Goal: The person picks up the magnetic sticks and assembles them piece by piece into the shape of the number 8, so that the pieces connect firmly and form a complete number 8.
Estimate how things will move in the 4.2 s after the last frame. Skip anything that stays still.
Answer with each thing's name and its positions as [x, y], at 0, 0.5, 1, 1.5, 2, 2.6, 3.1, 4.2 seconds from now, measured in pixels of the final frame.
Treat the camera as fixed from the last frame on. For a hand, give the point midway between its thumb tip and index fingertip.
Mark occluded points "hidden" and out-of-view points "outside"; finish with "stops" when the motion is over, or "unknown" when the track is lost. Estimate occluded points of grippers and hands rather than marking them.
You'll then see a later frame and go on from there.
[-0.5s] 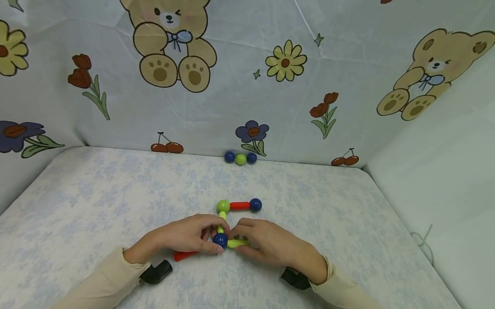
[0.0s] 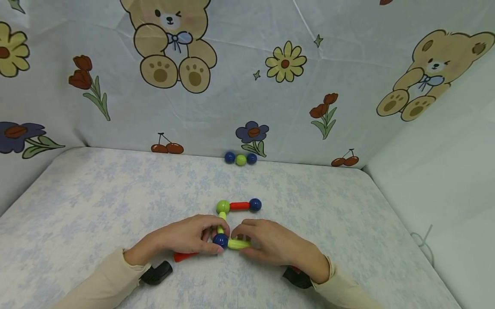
blue magnetic ball: [251, 159] [251, 159] [251, 159] [251, 159] [251, 159] [251, 159] [249, 160] [263, 176]
right hand: [239, 248] [239, 247] [248, 222] [257, 197] [258, 176] [258, 163] [253, 161] [264, 178]

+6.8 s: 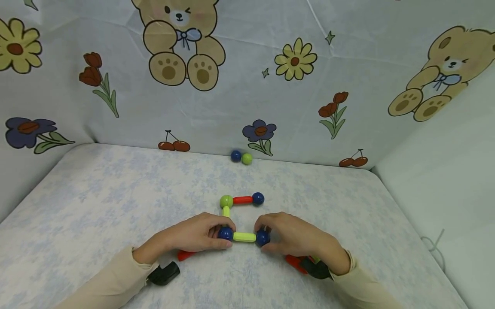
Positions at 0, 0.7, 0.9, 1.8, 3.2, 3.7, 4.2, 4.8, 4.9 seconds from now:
red magnetic stick: [296, 264] [296, 264] [296, 264] [297, 263] [292, 244] [289, 225] [274, 212] [263, 219] [263, 218]
right hand: [261, 243] [274, 244] [283, 252] [294, 271] [286, 247] [287, 228] [272, 211] [264, 214] [264, 214]

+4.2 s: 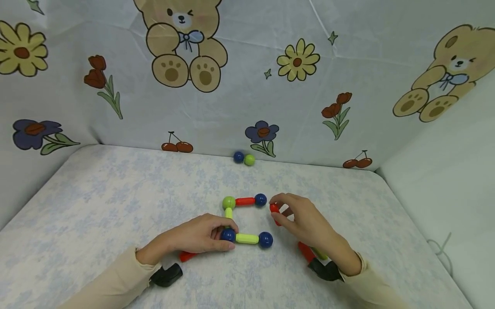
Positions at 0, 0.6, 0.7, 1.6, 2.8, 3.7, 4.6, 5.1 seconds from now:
red magnetic stick: [276, 214] [265, 221] [265, 220] [263, 221] [262, 221] [265, 218] stops
red magnetic stick: [189, 256] [189, 256] [189, 256] [189, 256] [189, 256] [189, 256] [189, 249] [192, 240]
left hand: [239, 244] [238, 243] [238, 243] [238, 244] [238, 244] [216, 238] [204, 244] [204, 240]
right hand: [275, 212] [267, 215] [266, 216] [264, 206] [260, 215] [261, 224] stops

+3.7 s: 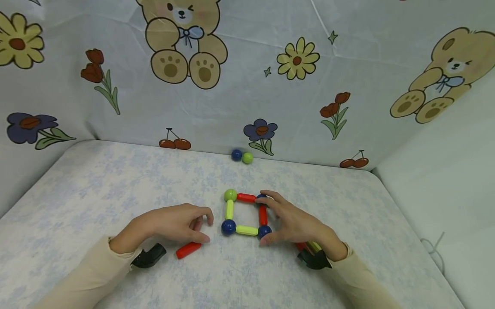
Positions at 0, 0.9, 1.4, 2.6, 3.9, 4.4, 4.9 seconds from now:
red magnetic stick: [188, 250] [187, 246] [189, 237] [206, 233] [219, 245] [222, 247] [223, 247]
left hand: [213, 236] [201, 241] [202, 237] [219, 235] [231, 247] stops

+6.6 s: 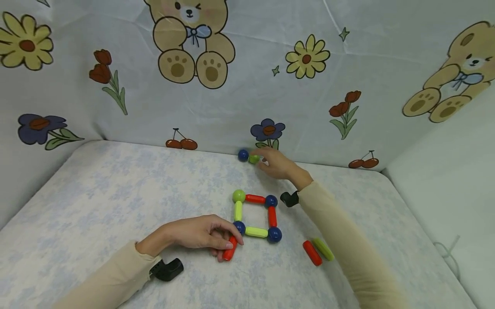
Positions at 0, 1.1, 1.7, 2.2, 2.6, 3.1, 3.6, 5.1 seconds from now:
lime green magnetic stick: [257, 233] [257, 233] [256, 230] [256, 227] [256, 224] [262, 221] [257, 221] [257, 221]
blue magnetic ball: [275, 234] [275, 234] [274, 231] [274, 229] [274, 226] stops
red magnetic stick: [272, 217] [272, 217] [273, 214] [272, 212] [272, 209] stops
red magnetic stick: [230, 248] [230, 248] [231, 245] [232, 242] [233, 240] [235, 238] hidden [235, 244]
lime green magnetic ball: [254, 159] [253, 162] [258, 171] [265, 175] [262, 186] [251, 221] [235, 252] [232, 259]
left hand: [239, 247] [240, 247] [240, 245] [241, 244] [242, 240] stops
right hand: [257, 160] [256, 164] [258, 174] [264, 177] [261, 188] [250, 224] [232, 259] [234, 256]

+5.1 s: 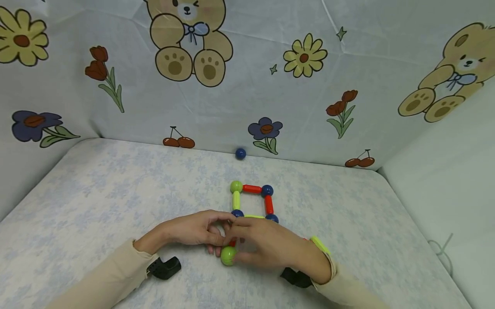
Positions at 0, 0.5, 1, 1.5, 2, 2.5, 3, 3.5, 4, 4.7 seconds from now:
lime green magnetic stick: [321, 247] [321, 247] [321, 247] [321, 247] [321, 247] [321, 247] [321, 247] [321, 247] [321, 241] [307, 235]
right hand: [232, 254] [264, 223] [265, 226] [264, 227] [264, 225] [275, 221] [302, 234] [313, 241] [316, 244] [302, 238]

